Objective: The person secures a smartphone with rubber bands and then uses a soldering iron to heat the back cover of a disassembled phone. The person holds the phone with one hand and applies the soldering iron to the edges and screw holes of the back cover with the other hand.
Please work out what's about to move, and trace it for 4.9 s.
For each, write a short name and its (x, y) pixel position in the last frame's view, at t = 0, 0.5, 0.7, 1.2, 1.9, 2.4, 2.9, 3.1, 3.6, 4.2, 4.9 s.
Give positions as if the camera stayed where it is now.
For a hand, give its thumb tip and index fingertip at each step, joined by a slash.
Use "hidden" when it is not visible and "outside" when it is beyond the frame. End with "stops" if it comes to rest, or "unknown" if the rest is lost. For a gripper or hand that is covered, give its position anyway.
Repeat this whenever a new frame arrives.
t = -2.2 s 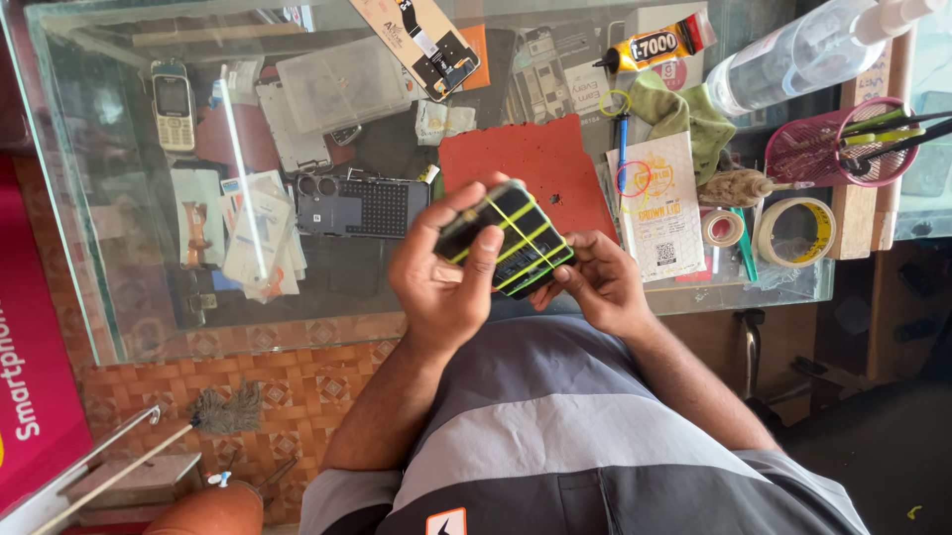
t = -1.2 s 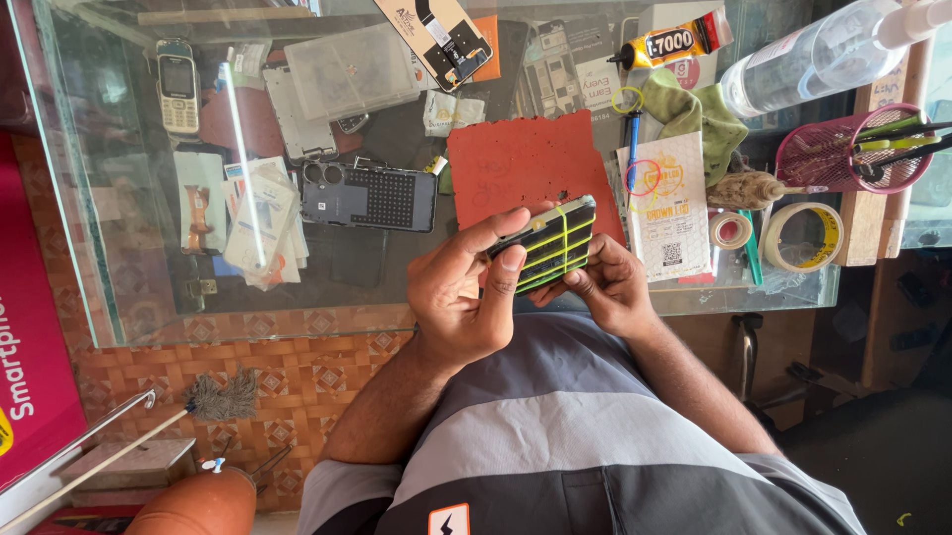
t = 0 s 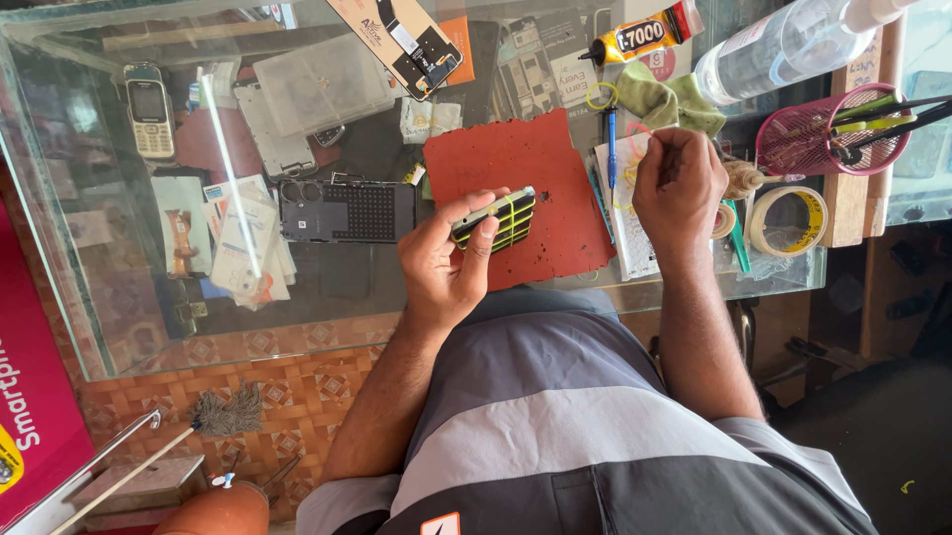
black smartphone wrapped in rubber bands: (497, 221) (500, 223) (501, 223) (501, 223) (501, 221) (514, 224) (533, 234) (533, 239) (493, 235) (434, 197) (472, 220)
yellow-green rubber band: (601, 97) (598, 102) (603, 102) hidden hidden hidden hidden hidden outside stops
orange-yellow rubber band: (630, 185) (630, 185) (630, 185) (630, 185) (637, 167) (598, 186) (535, 215) (533, 242) (526, 240) (450, 225) (457, 232)
left hand: (492, 221)/(491, 197) (497, 223)/(496, 198) (499, 225)/(498, 199) (497, 224)/(495, 199) (498, 223)/(497, 198) (517, 227)/(512, 197) (530, 245)/(540, 205) (529, 247)/(535, 215) (465, 221)/(464, 206) (342, 183)/(352, 174) (409, 212)/(394, 185)
right hand: (651, 144)/(659, 144) (613, 96)/(623, 91) (626, 93)/(633, 97) (649, 115)/(684, 75) (634, 183)/(642, 185) (617, 173)/(612, 162) (550, 233)/(549, 237) (549, 243)/(549, 243) (576, 213)/(583, 220) (556, 241)/(560, 239) (540, 268)/(547, 215)

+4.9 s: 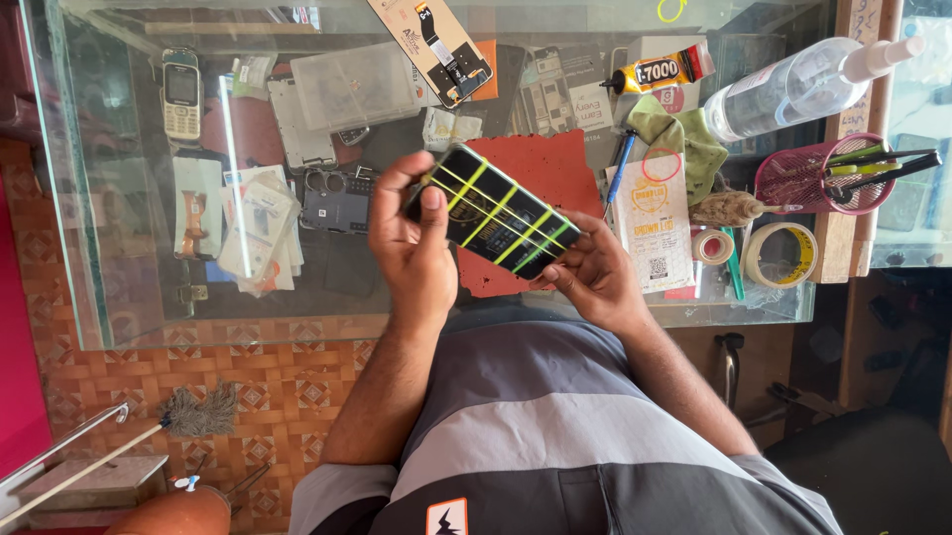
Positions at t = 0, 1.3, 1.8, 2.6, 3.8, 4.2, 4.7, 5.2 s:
black smartphone wrapped in rubber bands: (492, 211) (542, 229) (509, 192) (473, 188) (516, 161) (532, 168) (520, 165) (521, 155)
dark grey phone back cover: (339, 202) (339, 202) (339, 202) (339, 202) (380, 208) (387, 222) (407, 212) (407, 212)
orange-yellow rubber band: (492, 205) (534, 223) (502, 187) (466, 197) hidden (530, 173) (516, 177) (512, 168)
red rubber band: (662, 163) (662, 163) (658, 150) (488, 186) (521, 159) (539, 161) (519, 156) (516, 148)
left hand: (437, 193)/(425, 167) (557, 233)/(552, 192) (520, 191)/(500, 165) (426, 143)/(429, 136) (387, 192)/(374, 163) (360, 168)/(356, 166) (398, 139)/(381, 117) (417, 138)/(408, 120)
right hand: (551, 266)/(561, 216) (609, 190)/(604, 181) (652, 158)/(660, 159) (573, 236)/(575, 232) (567, 200)/(563, 179) (577, 201)/(574, 183) (572, 153)/(559, 149) (550, 149)/(580, 114)

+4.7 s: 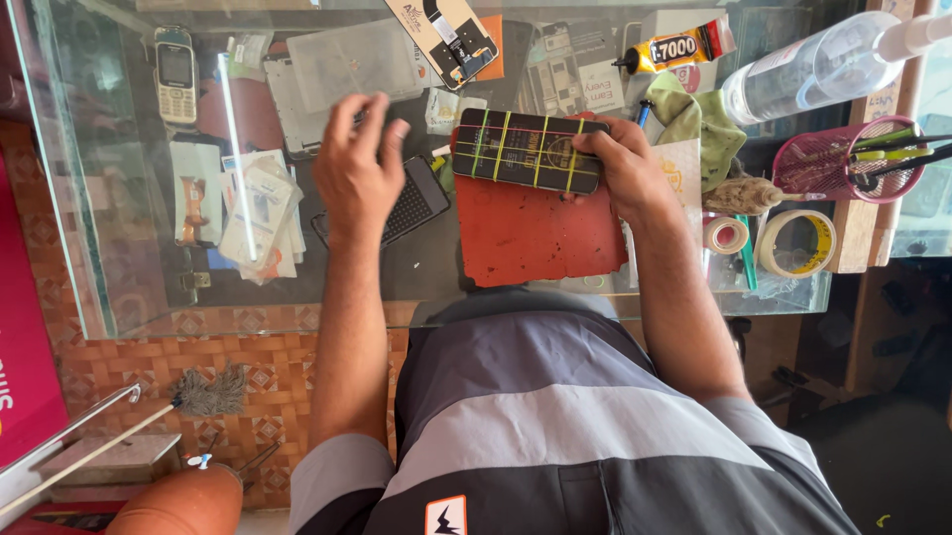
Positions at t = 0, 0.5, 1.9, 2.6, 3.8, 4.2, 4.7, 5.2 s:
black smartphone wrapped in rubber bands: (528, 150) (529, 139) (571, 151) stops
dark grey phone back cover: (405, 205) (405, 205) (457, 195) (509, 172) (474, 123) (458, 110) (436, 111) (436, 114)
blue soldering iron tool: hidden hidden hidden (700, 377) (560, 287) stops
orange-yellow rubber band: (524, 162) (519, 153) (566, 157) hidden hidden hidden hidden hidden
red rubber band: (527, 140) (524, 131) (571, 134) hidden hidden hidden hidden hidden
left hand: (402, 121)/(385, 98) (422, 121)/(412, 101) (428, 201)/(431, 192) (486, 175)/(513, 141) (404, 168)/(516, 113) (383, 170)/(504, 98) (371, 182)/(492, 102) (371, 190)/(488, 103)
right hand: (582, 137)/(569, 133) (559, 133)/(591, 97) (619, 242)/(630, 226) (702, 399)/(716, 386) (560, 311)/(572, 268) stops

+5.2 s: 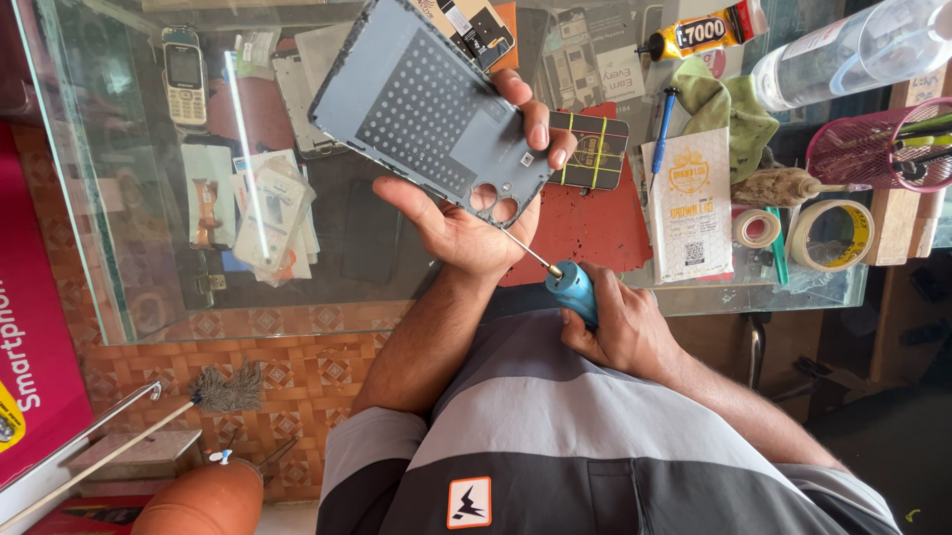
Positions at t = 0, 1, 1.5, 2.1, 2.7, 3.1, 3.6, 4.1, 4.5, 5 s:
dark grey phone back cover: (431, 111) (415, 117) (427, 121) (425, 127) (493, 129) (481, 128) (476, 135) (468, 129) (488, 120) (542, 128)
blue soldering iron tool: (571, 290) (574, 286) (579, 280) (588, 272) (609, 259) (629, 256) (630, 260) (635, 258) (642, 245) (640, 246)
left hand: (365, 194)/(487, 97) (365, 206)/(472, 99) (396, 183)/(468, 68) (406, 195)/(474, 77) (554, 185)/(564, 162) (557, 189)/(557, 162) (558, 187)/(548, 155) (546, 183)/(547, 163) (506, 185)/(476, 116) (520, 196)/(503, 124)
right hand: (567, 310)/(583, 266) (569, 309)/(585, 267) (573, 304)/(590, 258) (582, 298)/(600, 255) (599, 281)/(621, 230) (619, 277)/(642, 233) (620, 280)/(641, 238) (627, 280)/(647, 236) (678, 298)/(623, 210) (643, 303)/(622, 208)

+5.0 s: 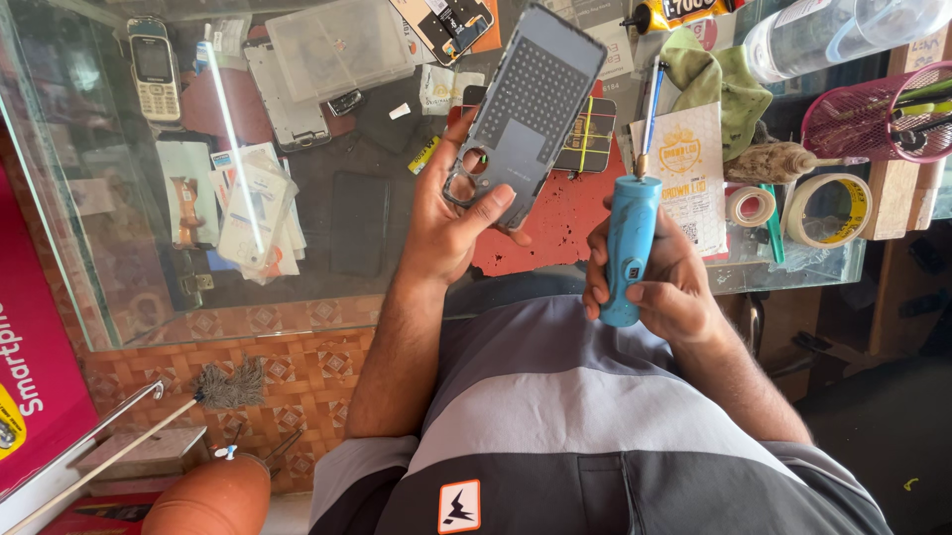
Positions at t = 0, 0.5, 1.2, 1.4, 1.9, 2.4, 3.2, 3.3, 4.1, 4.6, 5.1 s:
dark grey phone back cover: (525, 117) (570, 115) (557, 102) (567, 103) (570, 107) (571, 107) (568, 110) stops
blue soldering iron tool: (631, 238) (618, 243) (589, 265) stops
left hand: (505, 190)/(485, 115) (509, 168)/(518, 140) (514, 196)/(496, 140) (519, 197)/(504, 142) (520, 203)/(506, 154) (520, 204)/(507, 161) (522, 206)/(507, 160) (522, 206)/(510, 161) (518, 202)/(492, 156) stops
right hand: (636, 297)/(611, 198) (637, 297)/(600, 202) (588, 291)/(601, 241) (586, 293)/(601, 246) stops

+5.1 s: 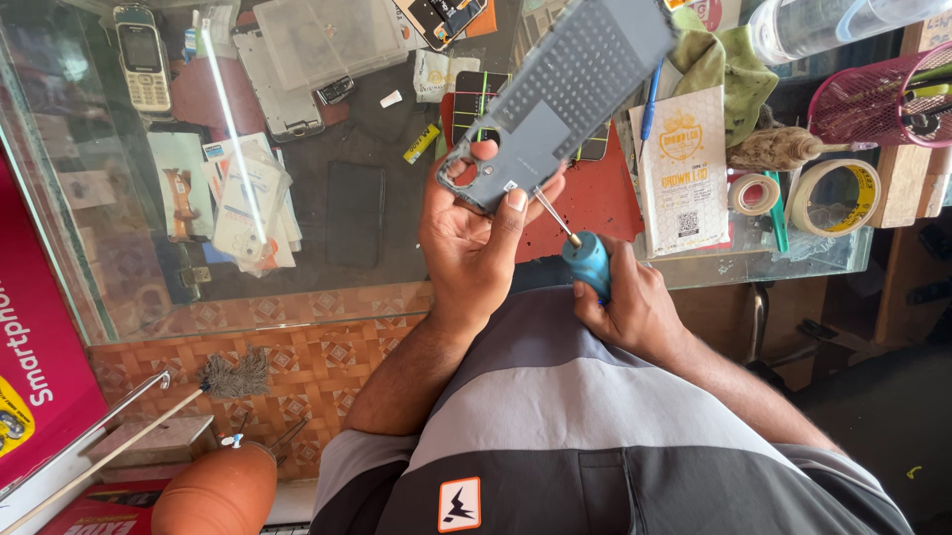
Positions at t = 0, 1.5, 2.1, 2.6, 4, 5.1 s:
left hand: (519, 195)/(495, 147) (519, 196)/(496, 152) (520, 197)/(498, 152) (519, 196)/(498, 156) (518, 198)/(499, 154) (540, 189)/(483, 156)

